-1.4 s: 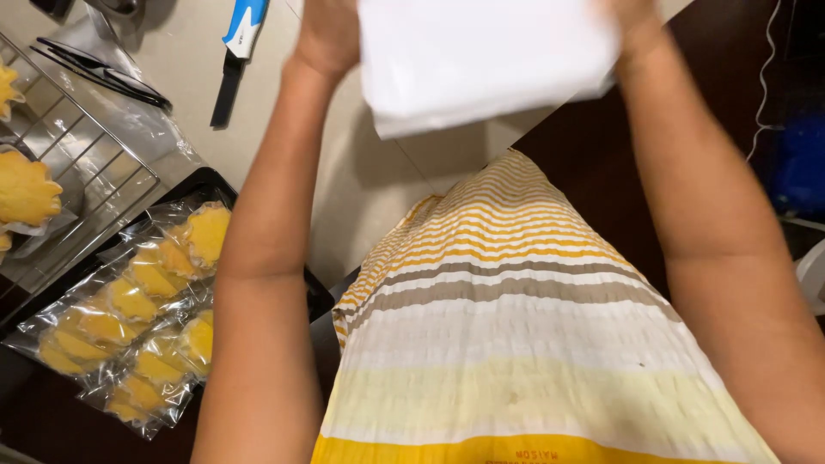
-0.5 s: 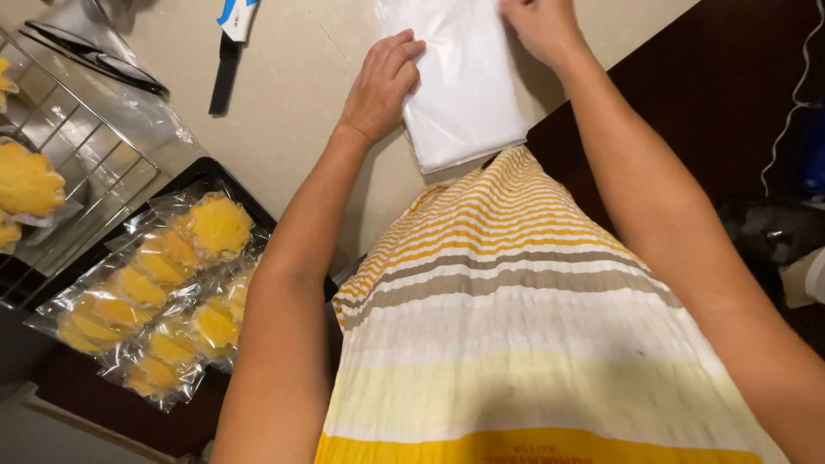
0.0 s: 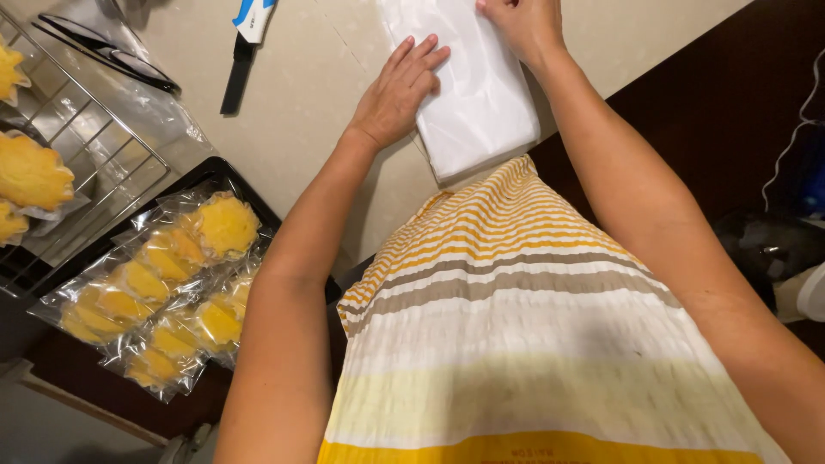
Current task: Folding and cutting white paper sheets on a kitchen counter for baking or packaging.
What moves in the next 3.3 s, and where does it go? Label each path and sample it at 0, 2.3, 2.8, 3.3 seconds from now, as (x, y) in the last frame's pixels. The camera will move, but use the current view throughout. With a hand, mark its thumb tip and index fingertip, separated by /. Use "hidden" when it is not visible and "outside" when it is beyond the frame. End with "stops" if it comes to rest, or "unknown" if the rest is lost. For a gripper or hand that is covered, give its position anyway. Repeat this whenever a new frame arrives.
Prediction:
stack of white paper sheets: (462, 80) hidden (463, 30) (466, 31)

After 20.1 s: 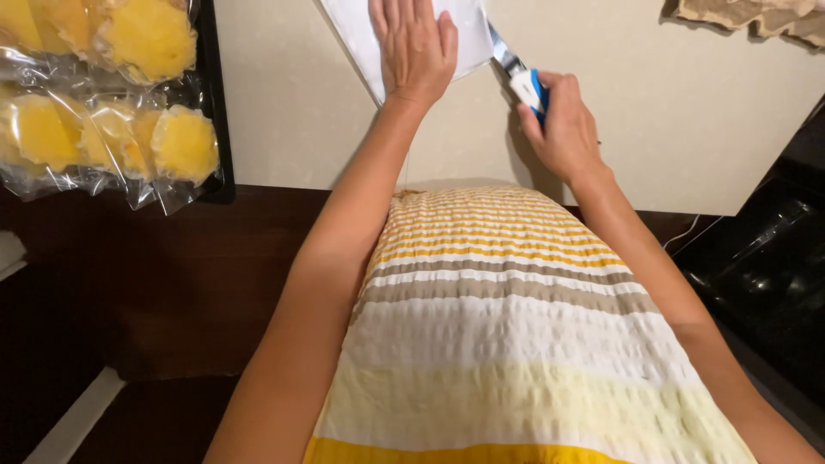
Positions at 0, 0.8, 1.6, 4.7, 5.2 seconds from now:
stack of white paper sheets: (406, 32) (471, 22) (470, 41) (498, 79) (501, 76)
knife with blue and white handle: (522, 81) (577, 140) (575, 136) (572, 89) (566, 76)
left hand: (450, 15)/outside (470, 77)/(469, 27) (470, 78)/(461, 73) (521, 30)/(496, 1) (524, 27)/(504, 3)
right hand: (522, 108)/(543, 74) (585, 157)/(582, 142) (573, 158)/(589, 136) (536, 111)/(558, 78) (545, 102)/(574, 68)

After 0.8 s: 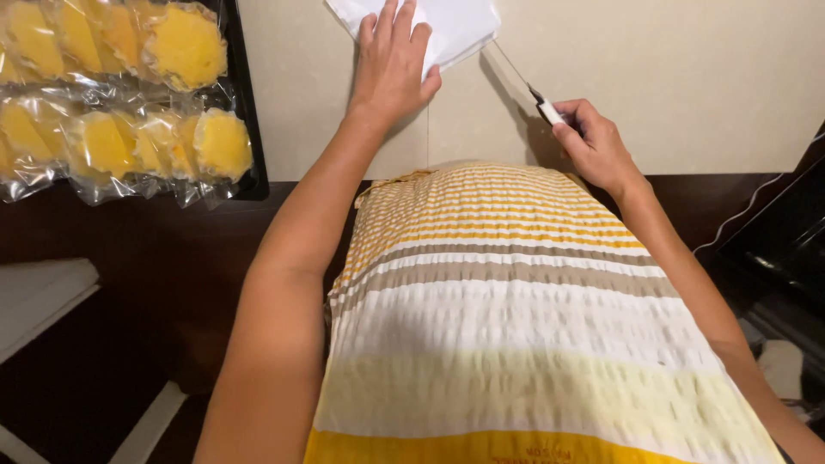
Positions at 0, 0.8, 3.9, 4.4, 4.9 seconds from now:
stack of white paper sheets: (425, 18) (429, 35) (462, 66) (461, 62) (459, 72)
knife with blue and white handle: (548, 112) (542, 107) (534, 63) (524, 52) (527, 53)
left hand: (435, 68)/(424, 22) (435, 69)/(426, 66) (472, 16)/outside (471, 12)/outside (467, 26)/(451, 3)
right hand: (557, 126)/(554, 114) (543, 128)/(556, 105) (504, 91)/(517, 55) (511, 81)/(529, 43) (519, 79)/(534, 42)

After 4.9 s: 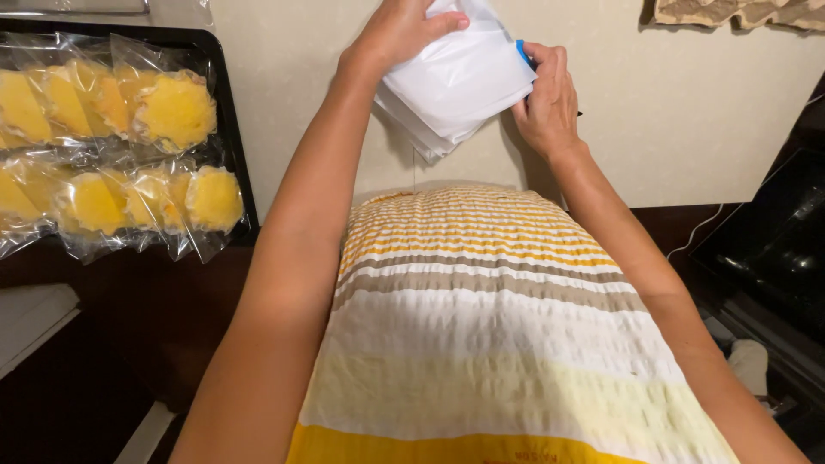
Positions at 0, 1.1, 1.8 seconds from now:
stack of white paper sheets: (454, 71) (434, 44) (433, 46)
knife with blue and white handle: (523, 54) (617, 47) (622, 24)
left hand: (463, 24)/outside (467, 42)/outside (463, 47)/outside
right hand: (514, 80)/(530, 43) (620, 63)/(608, 51) (646, 6)/(598, 41)

